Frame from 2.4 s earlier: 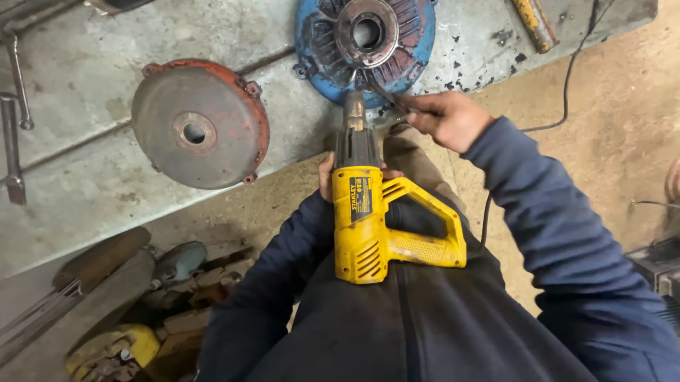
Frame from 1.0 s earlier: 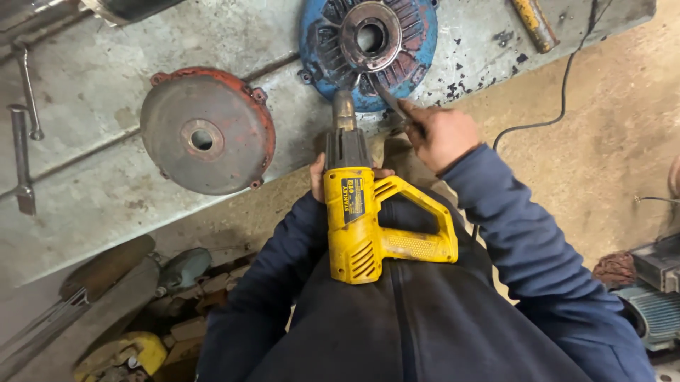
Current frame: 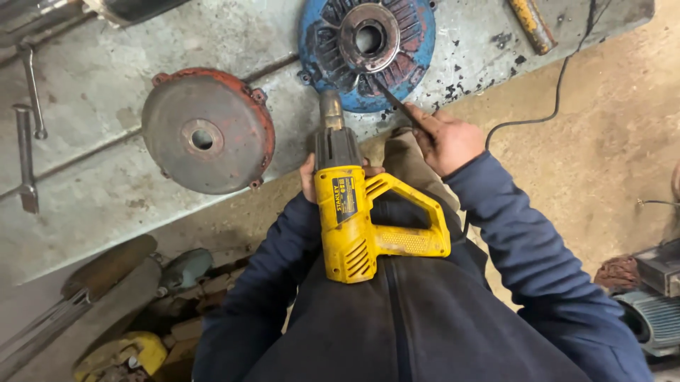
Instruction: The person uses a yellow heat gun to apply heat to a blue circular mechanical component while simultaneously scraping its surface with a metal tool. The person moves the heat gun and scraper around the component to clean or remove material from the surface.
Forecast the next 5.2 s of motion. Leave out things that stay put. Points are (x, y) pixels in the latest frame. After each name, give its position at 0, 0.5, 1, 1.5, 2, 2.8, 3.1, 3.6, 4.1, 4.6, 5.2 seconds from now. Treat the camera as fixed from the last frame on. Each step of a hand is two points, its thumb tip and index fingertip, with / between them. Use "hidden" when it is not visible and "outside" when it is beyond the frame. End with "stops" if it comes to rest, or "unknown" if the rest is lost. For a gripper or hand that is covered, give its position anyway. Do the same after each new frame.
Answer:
yellow heat gun: (343, 199) (342, 197) (344, 196) (351, 201) (345, 201) (338, 198) (333, 197) (331, 199) (340, 196) (330, 198) (325, 200)
metal scraper knife: (406, 112) (490, 127) (496, 131) (420, 127) (364, 104) (339, 113) (336, 105) (340, 108) (338, 103) (349, 54) (364, 82)
left hand: (308, 152)/(367, 160) (307, 148)/(368, 157) (314, 142)/(370, 153) (323, 148)/(378, 166) (316, 155)/(367, 158) (312, 149)/(355, 144) (308, 150)/(353, 146) (301, 151)/(351, 145) (310, 148)/(358, 149) (301, 152)/(356, 166) (296, 154)/(348, 162)
right hand: (416, 133)/(408, 105) (489, 138)/(492, 128) (492, 138)/(491, 140) (427, 149)/(429, 116) (380, 134)/(371, 106) (347, 163)/(354, 116) (358, 143)/(351, 109) (342, 163)/(356, 107) (351, 158)/(350, 104) (375, 61)/(349, 49) (395, 95)/(361, 81)

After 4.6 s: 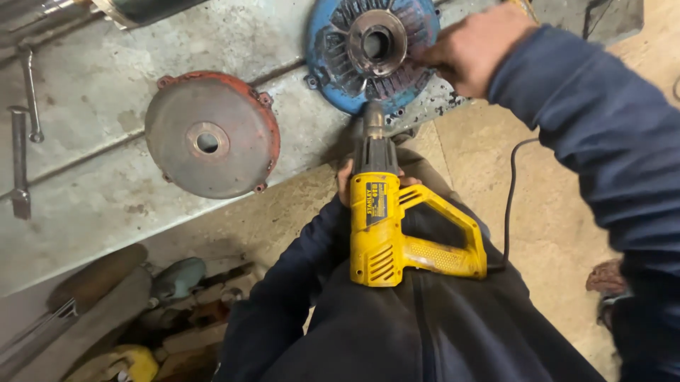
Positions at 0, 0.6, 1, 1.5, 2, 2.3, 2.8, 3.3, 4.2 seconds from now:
metal scraper knife: (416, 62) (430, 89) (419, 75) (422, 76) (425, 78) (418, 82) (422, 85) (408, 90) (446, 110)
right hand: (445, 69)/(416, 56) (462, 103)/(425, 88) (456, 101)/(418, 84) (439, 114)/(437, 106) (465, 93)/(429, 76) (465, 107)/(464, 92) (461, 98)/(428, 82) (441, 100)/(408, 86) (457, 116)/(460, 103)

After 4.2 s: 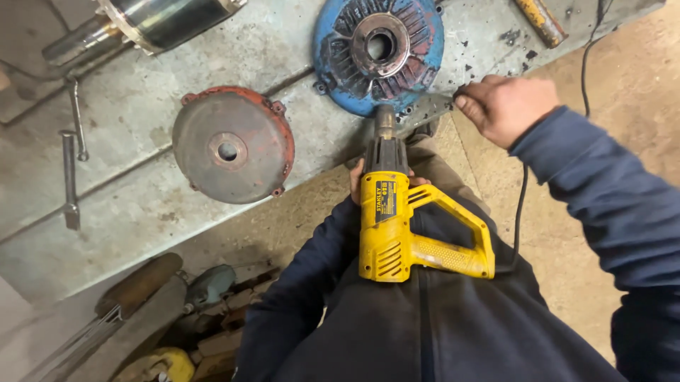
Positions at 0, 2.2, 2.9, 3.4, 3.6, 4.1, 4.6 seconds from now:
yellow heat gun: (385, 203) (418, 193) (413, 195) (416, 190) (412, 190) (413, 189) (405, 191)
left hand: (358, 156)/(413, 172) (379, 151)/(422, 151) (374, 153)/(416, 153) (378, 149)/(415, 151) (375, 150)/(414, 147) (374, 151)/(414, 149) (368, 152)/(412, 154)
right hand: (457, 108)/(461, 94) (408, 100)/(404, 83) unknown

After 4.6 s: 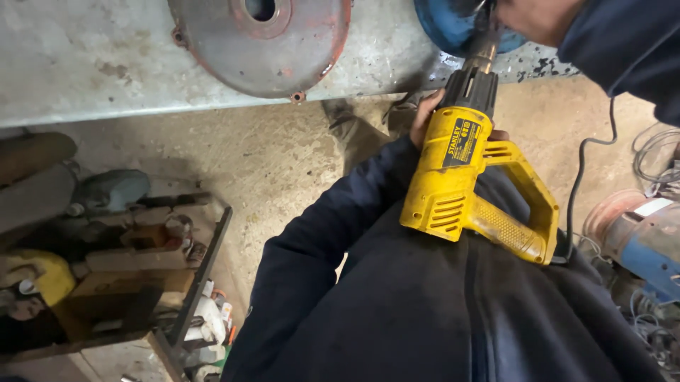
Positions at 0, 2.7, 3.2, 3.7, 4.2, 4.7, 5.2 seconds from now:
yellow heat gun: (455, 146) (456, 154) (458, 150) (457, 153) (459, 162) (472, 169) (453, 167)
left hand: (438, 86)/(489, 110) (434, 95)/(487, 116) (440, 91)/(493, 118) (441, 94)/(495, 127) (449, 97)/(498, 124) (453, 106)/(507, 129) (429, 110)/(483, 122)

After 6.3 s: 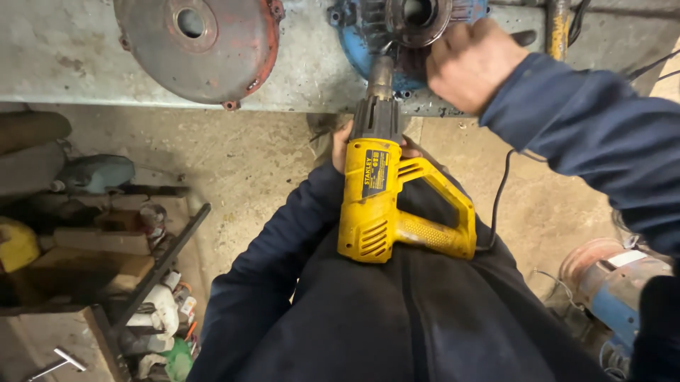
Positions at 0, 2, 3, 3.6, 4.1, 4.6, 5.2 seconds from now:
yellow heat gun: (372, 175) (372, 175) (414, 175) (423, 169) (424, 169) (427, 165) (435, 155)
metal scraper knife: (515, 39) (472, 30) (525, 18) (529, 19) (514, 6) outside (490, 21)
left hand: (350, 116)/(405, 139) (351, 123)/(405, 142) (386, 124)/(430, 114) (397, 119)/(431, 106) (397, 121)/(431, 106) (397, 121)/(432, 108) (407, 110)/(447, 103)
right hand: (451, 72)/(463, 57) (493, 57)/(480, 18) (493, 24)/(513, 25) (495, 23)/(508, 25) (479, 21)/(493, 17) (481, 7)/(497, 5) (465, 32)/(479, 29)

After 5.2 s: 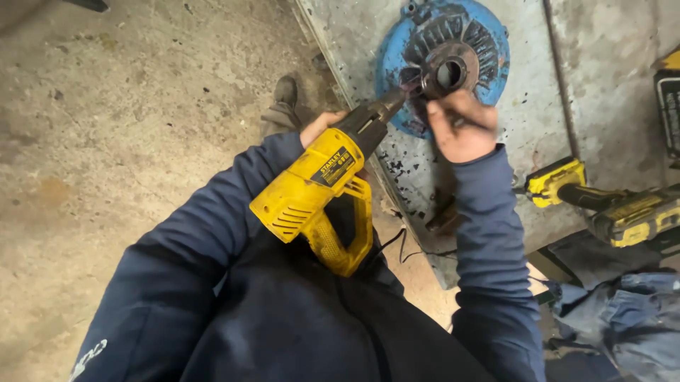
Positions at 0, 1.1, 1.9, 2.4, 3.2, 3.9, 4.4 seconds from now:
yellow heat gun: (327, 166) (324, 164) (320, 169) (309, 163) (311, 166) stops
metal scraper knife: (452, 109) (471, 104) (407, 170) (411, 176) (450, 132) (445, 154) (437, 151)
left hand: (341, 115)/(368, 140) (336, 109)/(364, 128) (336, 116)/(362, 131) (328, 107)/(359, 138) (327, 114)/(357, 140) stops
right hand: (436, 99)/(442, 107) (450, 93)/(459, 102) (388, 176)/(413, 155) (391, 178)/(417, 157) (441, 108)/(443, 113) (436, 127)/(438, 127) (425, 126)/(426, 124)

